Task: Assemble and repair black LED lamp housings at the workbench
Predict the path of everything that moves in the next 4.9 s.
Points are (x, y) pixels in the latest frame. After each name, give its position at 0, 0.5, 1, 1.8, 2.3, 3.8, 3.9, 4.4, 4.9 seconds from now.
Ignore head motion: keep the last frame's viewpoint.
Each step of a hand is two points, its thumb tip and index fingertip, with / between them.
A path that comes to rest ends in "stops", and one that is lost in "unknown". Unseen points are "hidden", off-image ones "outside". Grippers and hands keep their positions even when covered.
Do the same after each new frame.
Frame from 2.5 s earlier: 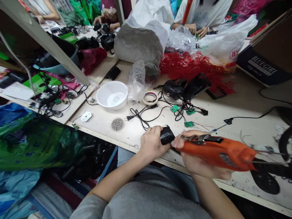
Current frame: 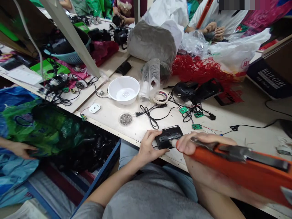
orange electric screwdriver: (237, 168) hidden hidden outside stops
curved black housing cover: (169, 136) (169, 135) (170, 135) (171, 136) (171, 136) (200, 125) (208, 126) (207, 130) (207, 130)
left hand: (166, 148)/(162, 132) (165, 145)/(162, 133) (170, 145)/(162, 134) (163, 149)/(161, 134) (163, 149)/(163, 132) (168, 148)/(158, 128) (168, 148)/(159, 128) (170, 148)/(159, 126) (176, 149)/(165, 125)

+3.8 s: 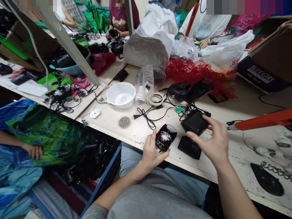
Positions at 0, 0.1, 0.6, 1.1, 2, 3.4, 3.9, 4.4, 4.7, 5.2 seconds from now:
black lamp housing body with wiring: (166, 137) (165, 137) (166, 137) (169, 138) (170, 139) (169, 140) (171, 142) stops
curved black housing cover: (194, 123) (203, 124) (202, 127) stops
black power cord with plug: hidden hidden hidden hidden (187, 163) (183, 171) stops
left hand: (167, 148)/(155, 128) (167, 147)/(156, 128) (168, 147)/(156, 126) (173, 148)/(162, 125) (177, 149)/(165, 126) (172, 151)/(162, 129) (176, 155)/(164, 130) (179, 155)/(167, 133) stops
right hand: (186, 132)/(199, 117) (192, 129)/(208, 116) (184, 163)/(184, 168) (149, 164)/(147, 161) (197, 165)/(193, 156) (181, 148)/(175, 146) (185, 144)/(180, 142) (181, 140)/(179, 142) (179, 140)/(178, 141) (178, 141)/(178, 142)

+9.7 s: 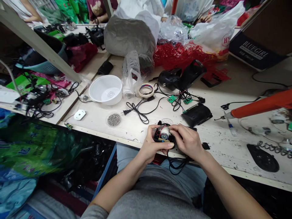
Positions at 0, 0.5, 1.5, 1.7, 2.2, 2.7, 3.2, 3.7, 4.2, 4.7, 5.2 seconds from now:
black lamp housing body with wiring: (164, 134) (164, 133) (164, 133) (164, 132) (165, 133) (165, 132) (166, 132) (163, 134) (163, 132) (159, 132) (159, 131)
left hand: (175, 144)/(159, 128) (176, 143)/(160, 128) (176, 142)/(160, 127) (175, 142)/(160, 127) (174, 142)/(160, 128) (175, 140)/(161, 128) (176, 142)/(163, 123) (172, 142)/(160, 126) (171, 144)/(161, 127) (161, 142)/(158, 128) (156, 125)/(153, 130)
right hand: (172, 130)/(169, 130) (173, 130)/(168, 130) (174, 127)/(170, 128) (172, 128)/(170, 128) (173, 128)/(170, 130) (173, 129)/(170, 129) (175, 128)/(170, 128) (176, 127)/(168, 128) (172, 130)/(168, 129) (167, 131)/(164, 132) (164, 130)/(162, 135)

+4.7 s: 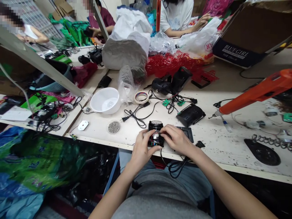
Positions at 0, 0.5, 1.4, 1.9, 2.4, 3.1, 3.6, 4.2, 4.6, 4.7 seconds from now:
black power cord with plug: (179, 166) (179, 166) (179, 166) (194, 155) (197, 151) (193, 150) (191, 148) stops
left hand: (158, 144)/(154, 131) (152, 129)/(150, 133) (152, 142)/(152, 140) (157, 147)/(162, 142) (158, 147)/(162, 142) (157, 145)/(160, 141) stops
right hand: (162, 133)/(160, 134) (159, 132)/(158, 137) (164, 147)/(163, 141) (167, 149)/(162, 142) (171, 146)/(165, 146) (165, 146)/(161, 148) (163, 144)/(161, 147) (163, 145)/(161, 149) (162, 147)/(161, 152) (162, 147)/(161, 154)

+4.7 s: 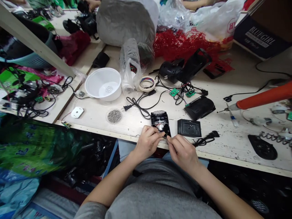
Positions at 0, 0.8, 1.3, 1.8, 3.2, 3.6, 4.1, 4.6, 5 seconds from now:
black lamp housing body with wiring: (160, 123) (162, 123) (163, 123) (158, 125) (160, 126) (161, 126) (165, 124) (162, 124) (167, 124)
curved black housing cover: (200, 108) (200, 108) (198, 107) (167, 124) (165, 124) (165, 124) (166, 121) (164, 121) (168, 122)
black power cord with plug: (201, 142) (201, 142) (181, 152) stops
left hand: (163, 137)/(165, 133) (159, 135)/(150, 126) (159, 137)/(151, 122) (159, 139)/(148, 108) (160, 141)/(161, 105) (160, 141)/(160, 105) (170, 130)/(162, 105) (169, 126)/(158, 104) (170, 123)/(153, 101)
right hand: (169, 140)/(168, 147) (171, 140)/(166, 138) (189, 114)/(203, 99) (168, 139)/(171, 114) (165, 139)/(164, 117) (165, 139)/(163, 118) (164, 140)/(162, 118) (175, 133)/(177, 120) (165, 133)/(168, 124)

